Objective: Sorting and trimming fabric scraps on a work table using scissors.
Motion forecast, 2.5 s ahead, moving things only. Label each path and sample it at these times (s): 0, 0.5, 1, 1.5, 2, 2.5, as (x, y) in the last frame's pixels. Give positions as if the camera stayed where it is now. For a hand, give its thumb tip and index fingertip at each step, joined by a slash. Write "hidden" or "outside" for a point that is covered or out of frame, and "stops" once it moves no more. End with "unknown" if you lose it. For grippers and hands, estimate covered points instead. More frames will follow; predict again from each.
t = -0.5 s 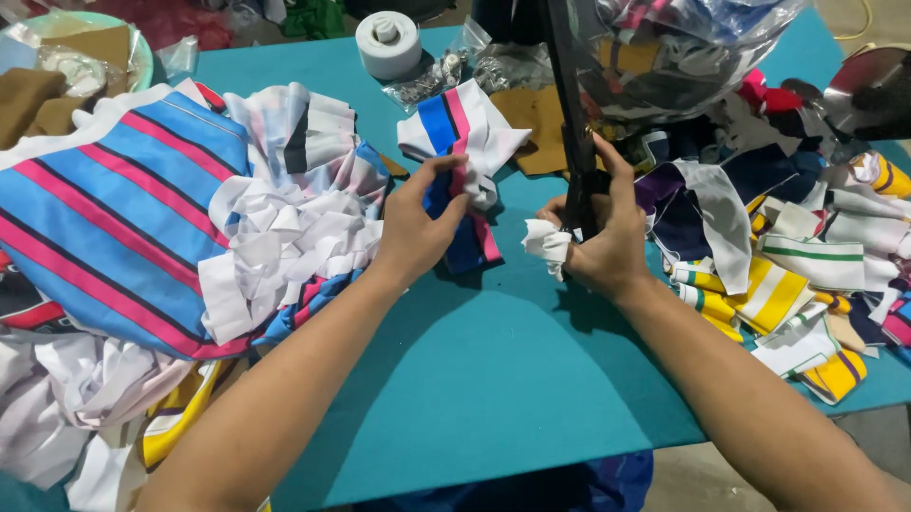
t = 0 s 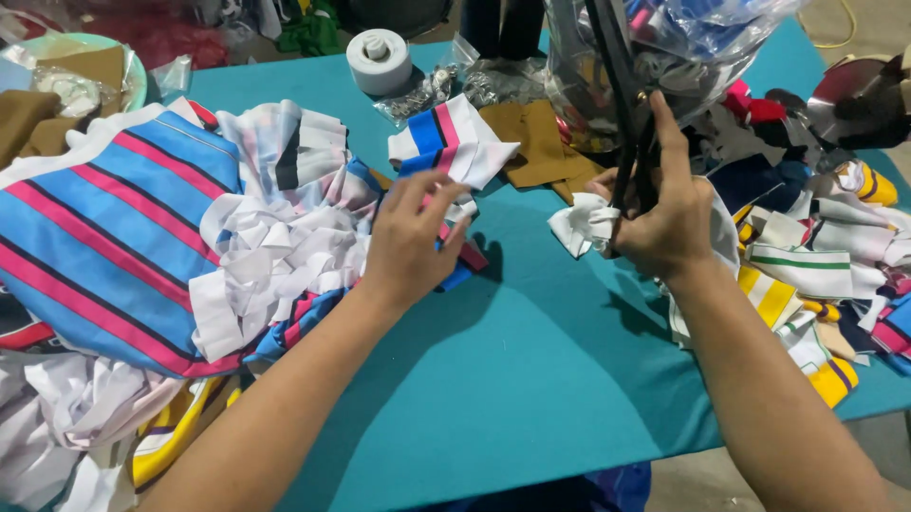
large black scissors with cloth-wrapped handle: (636, 107) (631, 73) (623, 105) (496, 191) (542, 159) (516, 182)
blue, pink and white fabric strip: (450, 174) (442, 181) (449, 189) (452, 196) (456, 194) (461, 197)
left hand: (461, 220)/(462, 186) (486, 268)/(503, 257) (509, 288)/(519, 273) (502, 287)/(494, 279) (522, 326)/(509, 278) (525, 298)/(510, 300)
right hand: (592, 183)/(656, 98) (573, 118)/(646, 30) (574, 152)/(629, 63) (517, 281)/(515, 197) (549, 255)/(554, 162) (528, 267)/(527, 176)

